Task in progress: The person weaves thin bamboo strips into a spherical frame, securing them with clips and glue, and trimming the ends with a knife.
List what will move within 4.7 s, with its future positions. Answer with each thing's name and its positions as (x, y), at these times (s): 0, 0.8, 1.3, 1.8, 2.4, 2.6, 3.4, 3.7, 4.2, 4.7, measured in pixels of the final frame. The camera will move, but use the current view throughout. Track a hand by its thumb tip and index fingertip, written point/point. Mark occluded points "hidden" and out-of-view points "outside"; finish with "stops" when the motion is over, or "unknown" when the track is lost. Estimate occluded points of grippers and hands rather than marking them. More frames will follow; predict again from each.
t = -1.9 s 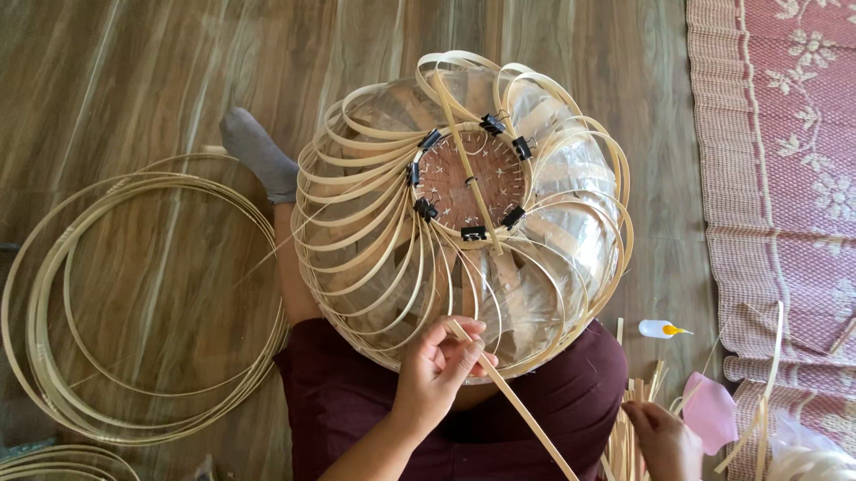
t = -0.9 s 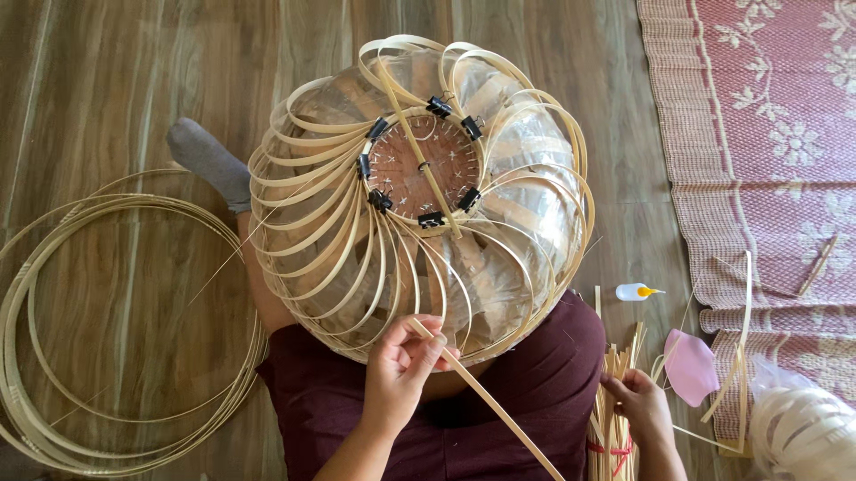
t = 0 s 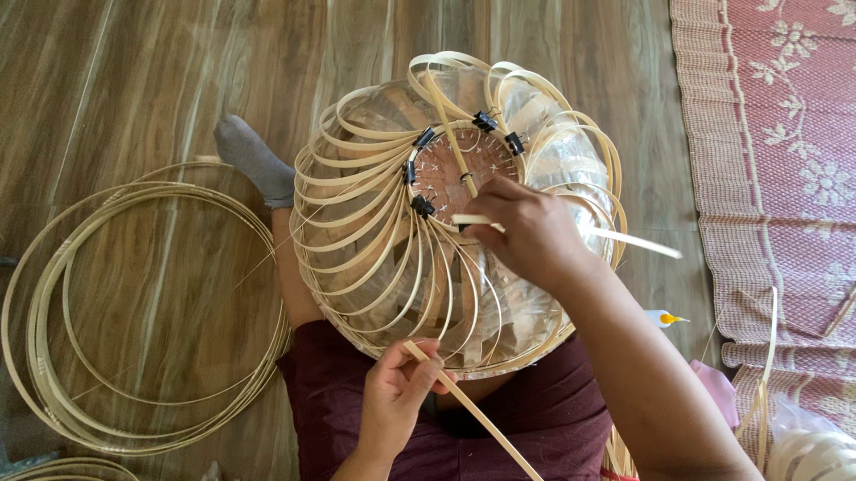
round woven bamboo frame on a plastic-covered mold: (457, 214) (457, 214) (457, 214) (446, 218) (441, 228) (441, 228) (435, 229) stops
thin flat bamboo strip: (476, 413) (499, 407) (510, 427) (532, 303) hidden hidden hidden hidden (590, 344) (586, 350)
thin flat bamboo strip: (586, 231) hidden hidden (620, 348) (575, 311) (573, 313) (533, 291) (614, 314) (598, 327) (588, 320)
left hand: (433, 364)/(437, 349) (456, 352)/(458, 338) (466, 359)/(469, 343) (467, 319)/(459, 278) (479, 316)/(474, 270) stops
right hand: (466, 232)/(469, 212) (722, 430)/(731, 433) (643, 352)/(659, 338) (553, 328)/(553, 307) (528, 303)/(506, 270) (523, 299)/(505, 269) (526, 292)/(530, 266) (562, 281)/(546, 263) (507, 267)/(509, 258) (501, 263)/(511, 254)

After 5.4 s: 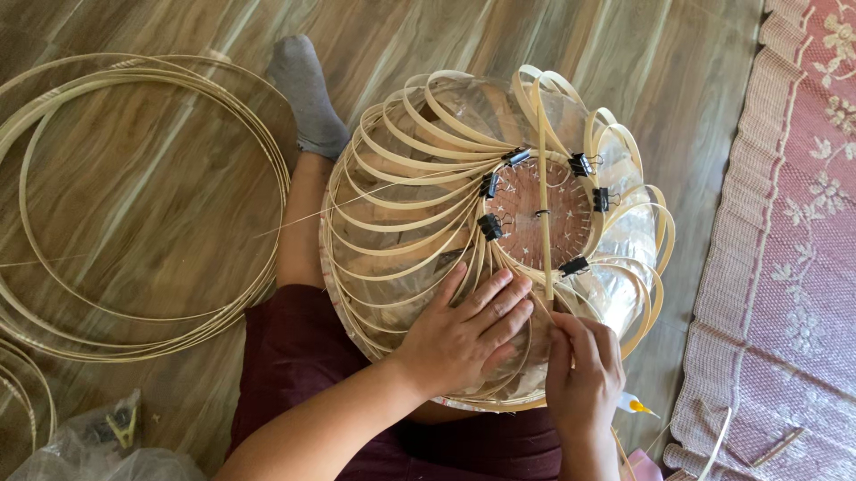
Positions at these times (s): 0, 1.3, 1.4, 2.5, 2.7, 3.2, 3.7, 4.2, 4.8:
round woven bamboo frame on a plastic-covered mold: (496, 240) (493, 235) (494, 235) (499, 232) (499, 235) (497, 234) (494, 232) (519, 218) (514, 247)
thin flat bamboo strip: (615, 434) (608, 427) (608, 423) (625, 426) (628, 427) (611, 412) (615, 414) (609, 377) (613, 397)
thin flat bamboo strip: hidden hidden hidden (663, 406) (642, 394) (625, 386) (622, 379) (631, 372) (634, 390)
right hand: (560, 328)/(560, 315) (557, 321)/(553, 311) (554, 320)/(554, 310) (587, 330)/(583, 311) (569, 309)/(570, 303) (558, 301)/(563, 306) (553, 289)/(559, 292) (723, 441)/(732, 444) (618, 382)/(638, 392)

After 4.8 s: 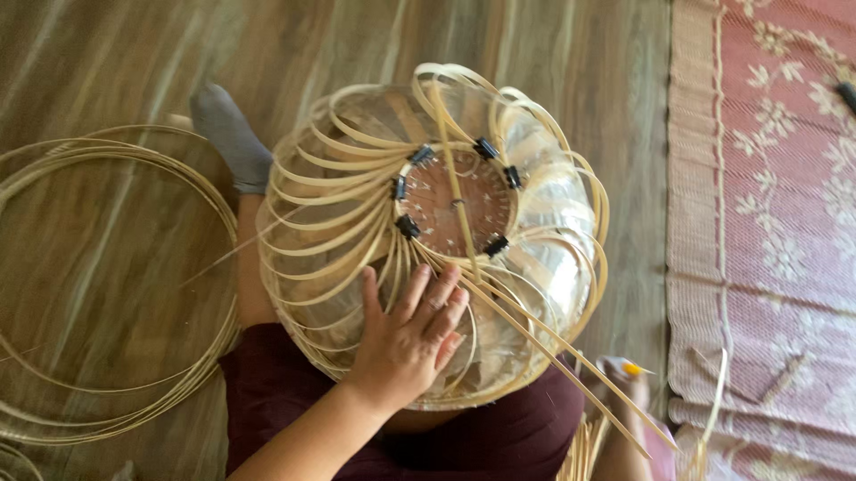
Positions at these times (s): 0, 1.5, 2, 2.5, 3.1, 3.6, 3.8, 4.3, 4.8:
round woven bamboo frame on a plastic-covered mold: (433, 237) (425, 241) (424, 240) (424, 240) (429, 216) (453, 199) (461, 205) (460, 220) (449, 238)
thin flat bamboo strip: (555, 361) (604, 408) (607, 412) (605, 412) (550, 343) (538, 334) (544, 340) (539, 345) (528, 338)
thin flat bamboo strip: (572, 350) (600, 367) (611, 380) (607, 376) (568, 330) (557, 328) (565, 334) (562, 343) (545, 330)
small glue bottle with yellow nozzle: (621, 367) (463, 306) (477, 309) (481, 307) (712, 310) (630, 368) (601, 376) (599, 368) (599, 368)
left hand: (463, 331)/(469, 284) (466, 333)/(465, 289) (466, 334)/(466, 288) (465, 335)/(465, 289) (455, 319)/(465, 280) (458, 304)/(465, 265) (460, 305)/(467, 265) (457, 315)/(466, 278) (462, 330)/(467, 288)
right hand: (601, 343)/(624, 348) (480, 303)/(508, 279) (490, 306)/(524, 283) (489, 305)/(520, 287) (707, 341)/(709, 322) (621, 360)/(632, 360) (586, 374)/(610, 377) (700, 314)/(715, 295) (507, 264)/(502, 230)

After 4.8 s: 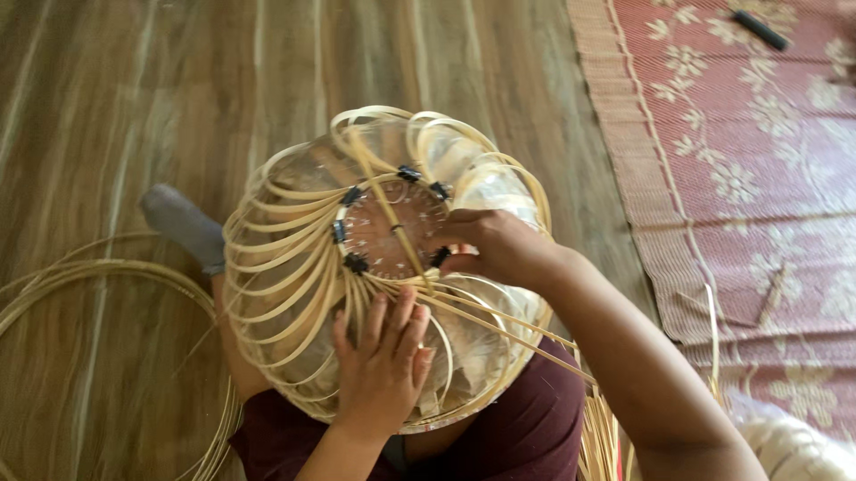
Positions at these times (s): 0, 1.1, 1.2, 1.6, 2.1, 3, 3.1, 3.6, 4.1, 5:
round woven bamboo frame on a plastic-covered mold: (388, 270) (391, 274) (391, 271) (386, 257) (379, 225) (368, 224) (374, 222) (376, 219) (379, 223) (372, 223)
thin flat bamboo strip: (502, 333) (500, 319) (500, 318) (532, 331) (516, 288) (496, 270) stops
thin flat bamboo strip: (515, 319) hidden hidden (545, 315) (528, 273) (516, 257) stops
black binder clip: (440, 257) (397, 276) (396, 275) (378, 239) stops
knife with dark wooden handle: hidden hidden hidden hidden hidden (537, 330) (537, 330) (537, 330) (572, 357) (447, 416)
left hand: (429, 349)/(420, 308) (438, 348)/(423, 308) (437, 348)/(423, 307) (436, 335)/(423, 293) (423, 319)/(409, 268) (361, 396)/(361, 382) (360, 395)/(363, 381) (349, 386)/(361, 366) (338, 399)/(343, 388) (300, 440)/(307, 414)
right hand: (441, 274)/(427, 246) (392, 284)/(400, 261) (399, 286)/(398, 256) (485, 451)/(475, 431) (469, 373)/(458, 355) (564, 420)/(570, 412) (557, 428)/(564, 412) (552, 384)/(556, 380) (566, 378)/(579, 366) (408, 424)/(409, 393)

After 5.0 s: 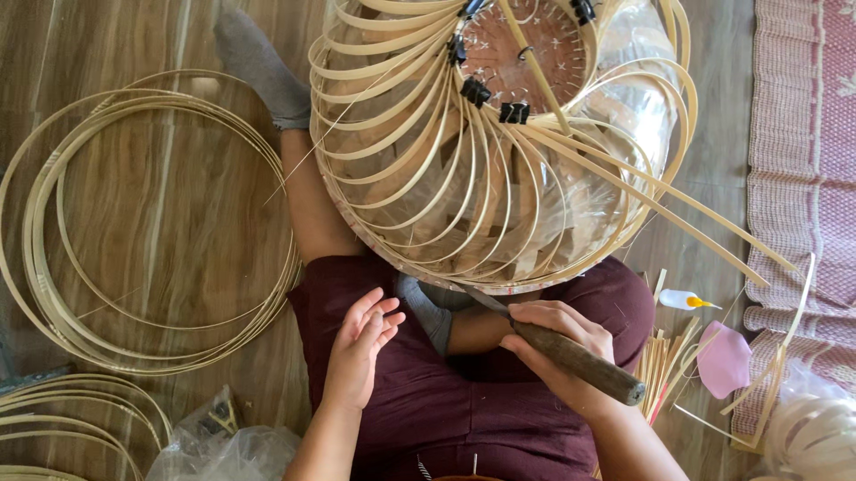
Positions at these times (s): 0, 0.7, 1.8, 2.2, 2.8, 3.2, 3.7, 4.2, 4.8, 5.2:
thin flat bamboo strip: (645, 199) (645, 199) (592, 217) (587, 216) (620, 221) stops
thin flat bamboo strip: (671, 191) (671, 191) (671, 191) (671, 191) (671, 191) (671, 191) (671, 191) (671, 191) (592, 213) (601, 213)
knife with dark wooden handle: (562, 349) (492, 341) (470, 322) (474, 323) (583, 316) (617, 345) (571, 326) (563, 330) (533, 318) (543, 326)
left hand: (375, 314)/(381, 292) (546, 344)/(558, 325) (518, 299)/(520, 282) (529, 310)/(534, 290) (562, 349)/(559, 281) (433, 293)/(436, 270) (508, 329)/(509, 287) (609, 334)/(614, 319) (579, 314)/(588, 299) (596, 327)/(604, 309)
right hand: (505, 340)/(517, 310) (665, 287)/(725, 256) (497, 297)/(508, 289) (493, 297)/(504, 292) (538, 299)/(534, 289) (558, 329)/(571, 307) (526, 319)/(539, 300) (712, 266)/(772, 246) (542, 299)/(546, 287) (546, 293)/(531, 286)

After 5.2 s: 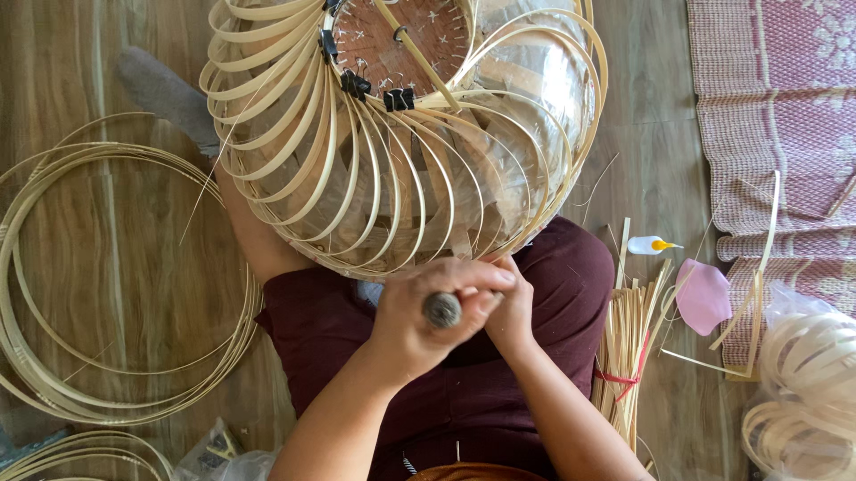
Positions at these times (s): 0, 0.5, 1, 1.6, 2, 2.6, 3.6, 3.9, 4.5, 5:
round woven bamboo frame on a plastic-covered mold: (404, 94) (404, 94) (412, 97) (423, 96) (405, 92) (408, 94) (418, 94) (418, 94) (434, 99) (427, 96)
knife with dark wooden handle: (441, 309) (524, 297) (787, 302) (629, 276) hidden hidden hidden (621, 232) hidden hidden
left hand: (498, 297)/(502, 278) (544, 348)/(537, 241) (443, 320)/(445, 276) (436, 315)/(451, 276) (412, 314)/(410, 277) (387, 314)/(404, 278) (262, 253)/(233, 223) (390, 183)/(358, 135) (367, 146)/(377, 124) (319, 214)/(315, 191)
right hand: (492, 267)/(478, 263) (515, 273)/(489, 260) (758, 286)/(760, 284) (602, 314)/(611, 305) (607, 231)/(613, 221) (576, 179)/(558, 170) (510, 328)/(491, 321) (667, 278)/(668, 274) (620, 310)/(625, 318) (665, 299)/(682, 302)

